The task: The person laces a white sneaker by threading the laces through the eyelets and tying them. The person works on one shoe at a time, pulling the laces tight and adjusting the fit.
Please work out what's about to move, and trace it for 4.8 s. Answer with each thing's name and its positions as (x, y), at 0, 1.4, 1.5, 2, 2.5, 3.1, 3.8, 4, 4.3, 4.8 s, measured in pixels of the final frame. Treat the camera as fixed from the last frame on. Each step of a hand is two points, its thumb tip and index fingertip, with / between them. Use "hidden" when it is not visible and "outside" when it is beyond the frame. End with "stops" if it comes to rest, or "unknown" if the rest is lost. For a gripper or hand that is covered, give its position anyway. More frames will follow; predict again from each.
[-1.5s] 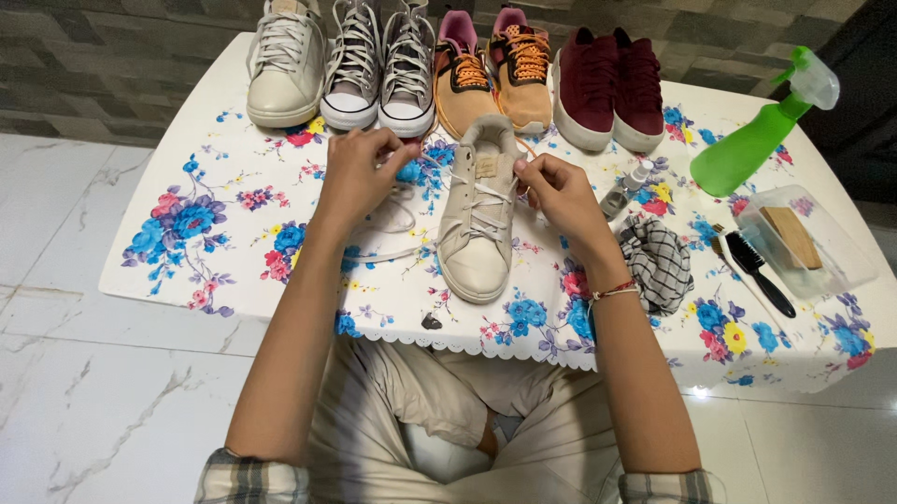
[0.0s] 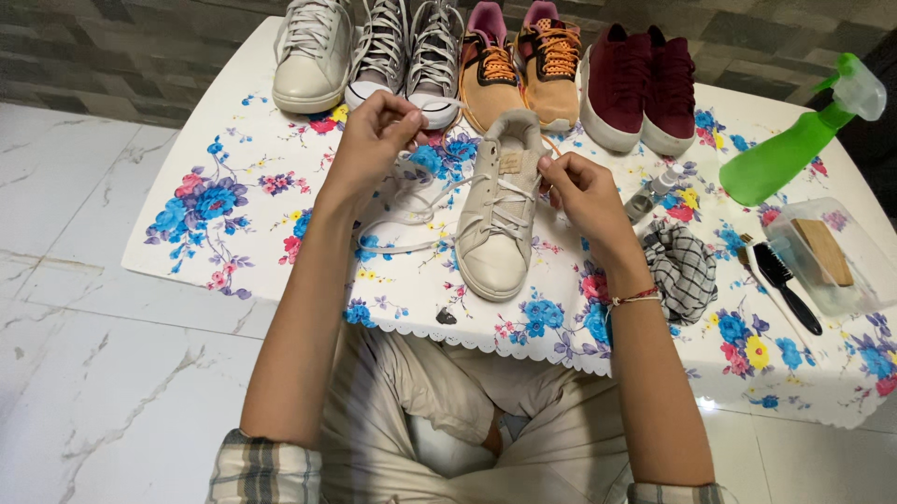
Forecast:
white shoelace: (425, 210) (429, 209) (431, 206) (445, 206) (502, 212) (509, 216) (508, 221) (513, 213) (511, 197) (508, 199)
left hand: (419, 116)/(417, 114) (396, 80)/(392, 72) (354, 52)/(344, 43) (447, 103)/(452, 98) (517, 163)/(519, 156) (530, 173)/(533, 169) (542, 178)/(536, 179) (533, 180)/(531, 176) (526, 145)/(533, 138) (500, 147)/(500, 143)
right hand: (542, 159)/(549, 187) (541, 157)/(547, 186) (542, 159)/(547, 183) (542, 158)/(546, 187) (545, 157)/(545, 169) (548, 174)/(544, 171) (546, 177)/(543, 174) (545, 184)/(543, 176) (547, 180)/(547, 176) (558, 184)/(556, 183)

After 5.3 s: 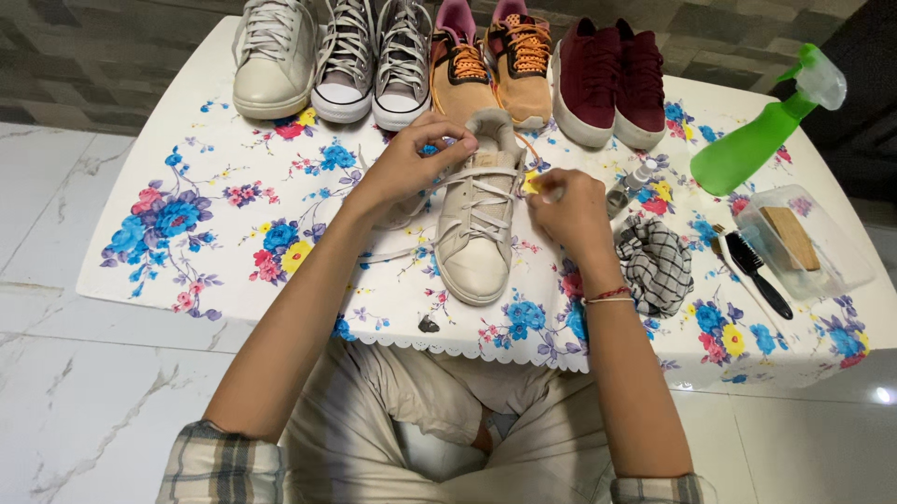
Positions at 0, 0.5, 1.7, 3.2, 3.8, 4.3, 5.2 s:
right hand: (537, 197)/(536, 186) (521, 176)/(524, 178) (522, 175)/(524, 176) (526, 175)/(532, 179) (530, 182)/(539, 188) (519, 173)/(523, 169) (519, 173)/(525, 180)

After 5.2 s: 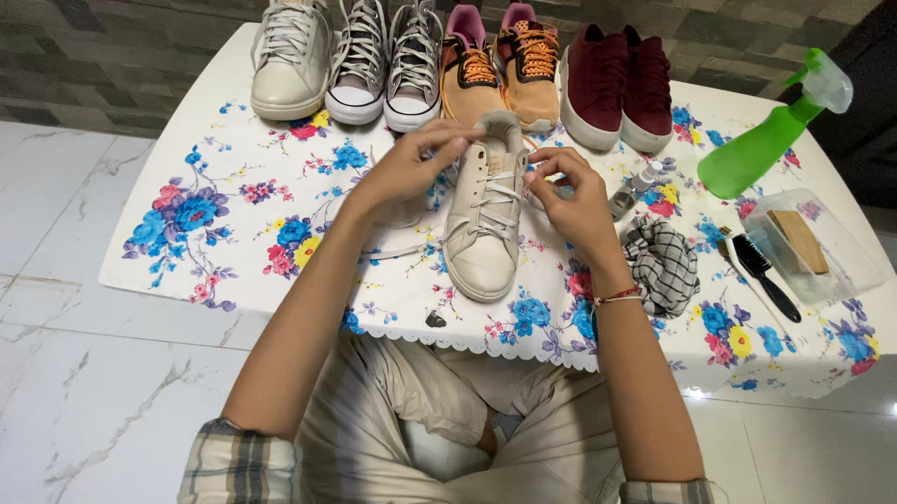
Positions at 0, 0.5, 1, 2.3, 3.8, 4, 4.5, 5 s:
white shoelace: (498, 196) (492, 202) (494, 200) (494, 209) (500, 219) (498, 210) stops
left hand: (468, 141)/(486, 132) (371, 141)/(357, 143) (418, 141)/(411, 137) (496, 196)/(498, 185) (516, 204)/(507, 207) (495, 174)/(496, 152) (492, 184)/(487, 139) (492, 174)/(483, 135)
right hand: (525, 175)/(531, 181) (550, 157)/(532, 170) (555, 151)/(540, 170) (511, 214)/(515, 219) (523, 219)/(518, 219) (527, 216)/(524, 216) (572, 198)/(570, 202) (535, 199)/(525, 198)

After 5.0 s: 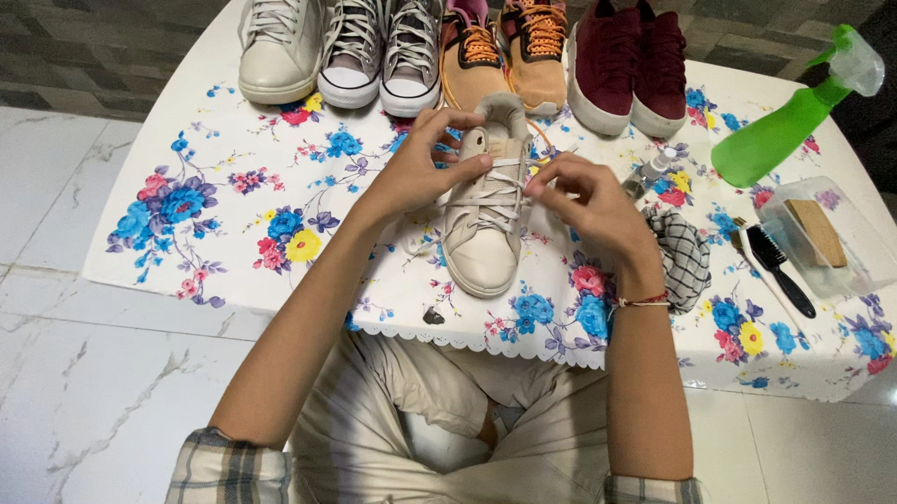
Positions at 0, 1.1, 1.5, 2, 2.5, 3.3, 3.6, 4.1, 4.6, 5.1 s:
white shoelace: (499, 199) (502, 194) (500, 194) (507, 194) (506, 193) (507, 194) (518, 194) (516, 195) (519, 197) (524, 195)
left hand: (491, 162)/(482, 120) (477, 134)/(477, 120) (493, 151)/(481, 120) stops
right hand: (537, 189)/(527, 187) (555, 170)/(546, 159) (523, 210)/(520, 202) (558, 191)/(564, 194) (550, 186)/(526, 183) (528, 197)/(531, 197) (586, 144)/(586, 181) (555, 197)/(545, 204) (553, 186)/(556, 184) (584, 157)/(573, 131)

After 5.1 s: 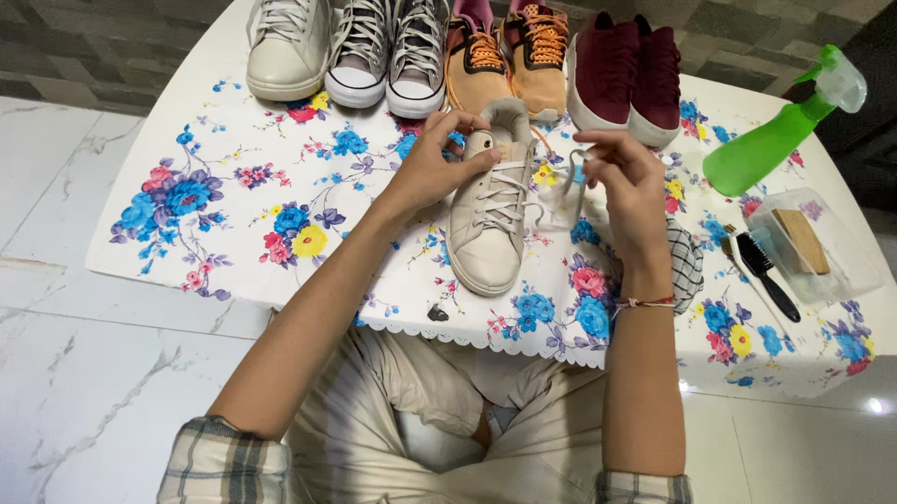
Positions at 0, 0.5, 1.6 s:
right hand: (589, 162)/(579, 137) (587, 163)/(581, 150) (526, 220)/(532, 214)

